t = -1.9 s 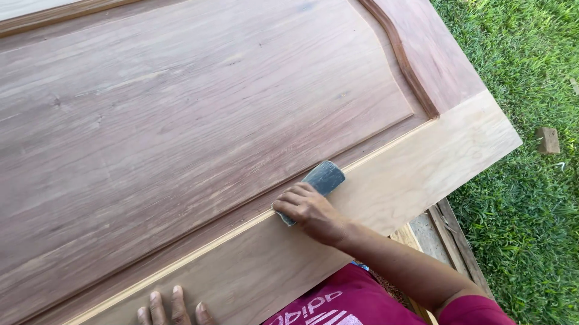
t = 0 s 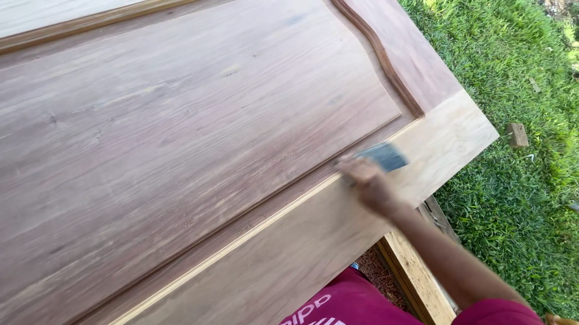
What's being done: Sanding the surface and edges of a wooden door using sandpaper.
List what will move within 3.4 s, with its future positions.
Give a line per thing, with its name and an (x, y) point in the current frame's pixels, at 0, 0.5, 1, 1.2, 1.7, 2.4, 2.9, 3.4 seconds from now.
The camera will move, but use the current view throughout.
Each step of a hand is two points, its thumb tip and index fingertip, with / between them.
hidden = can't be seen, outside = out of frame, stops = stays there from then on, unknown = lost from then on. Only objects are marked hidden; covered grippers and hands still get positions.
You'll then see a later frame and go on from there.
folded dark gray sandpaper: (373, 163) (415, 133) (357, 171) (358, 185) (361, 176) (352, 170) (352, 175) (350, 170)
right hand: (352, 170)/(337, 166) (388, 142)/(374, 140) (358, 181)/(340, 162) (377, 162)/(352, 149) (375, 143)/(360, 148) (365, 166)/(345, 169) (370, 158)/(353, 173) (363, 167)/(346, 171)

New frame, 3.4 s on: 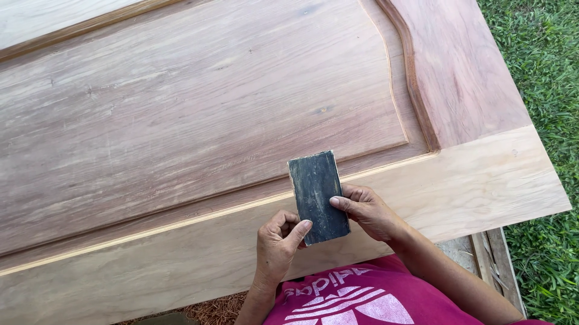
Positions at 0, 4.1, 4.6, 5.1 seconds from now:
folded dark gray sandpaper: (318, 198) (409, 159) outside (306, 182)
left hand: (306, 221)/(302, 227) (419, 158)/(421, 155) outside (319, 173)/(324, 164)
right hand: (335, 199)/(321, 196) outside unknown

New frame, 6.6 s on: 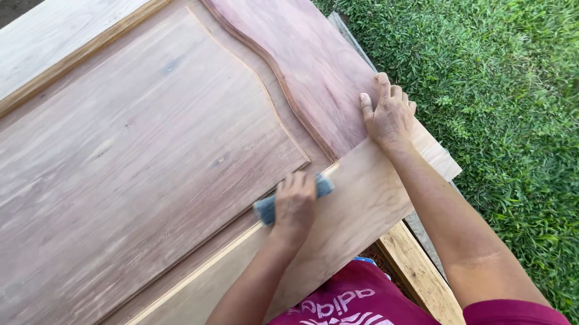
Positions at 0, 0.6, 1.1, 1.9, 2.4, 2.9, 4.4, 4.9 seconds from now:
folded dark gray sandpaper: (292, 199) (304, 184) (309, 183) (309, 189) (308, 179) (295, 193) (195, 276) (235, 241)
left hand: (302, 188)/(306, 182) (318, 177)/(321, 176) (326, 175)/(327, 173) (329, 178)/(329, 173) (327, 172)/(326, 171) (310, 187)/(312, 185) (210, 259)/(217, 250) (240, 233)/(249, 225)
right hand: (363, 96)/(382, 73) (360, 98)/(379, 74) (361, 97)/(379, 74) (360, 98)/(379, 75) (360, 97)/(379, 74) (360, 97)/(378, 73) (348, 107)/(363, 87) (350, 106)/(365, 85)

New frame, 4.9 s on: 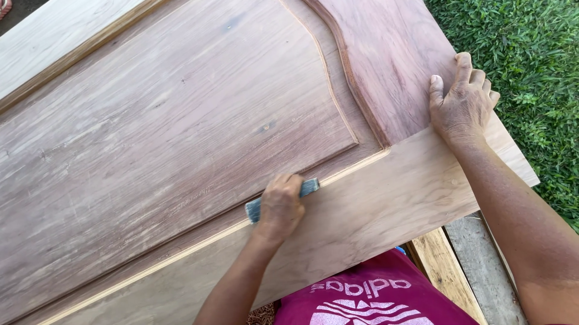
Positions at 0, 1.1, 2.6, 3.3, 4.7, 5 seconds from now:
folded dark gray sandpaper: (281, 200) (338, 169) (357, 164) (345, 169) (348, 165) (350, 161)
left hand: (287, 194)/(297, 189) (346, 162)/(352, 163) (366, 156)/(370, 156) (359, 159)/(363, 156) (367, 151)/(369, 154) (373, 146)/(373, 148)

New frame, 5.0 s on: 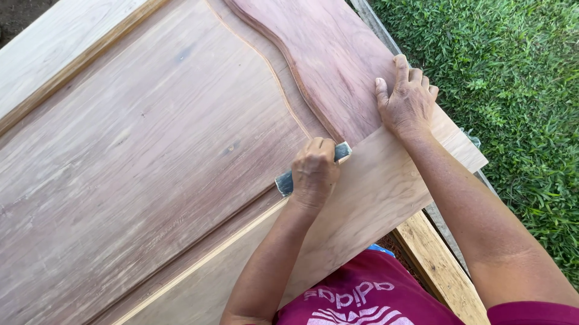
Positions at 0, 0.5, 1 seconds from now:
folded dark gray sandpaper: (313, 169) (318, 174) (306, 188)
left hand: (332, 150)/(332, 152) (329, 160)/(333, 158) (315, 174)/(319, 174)

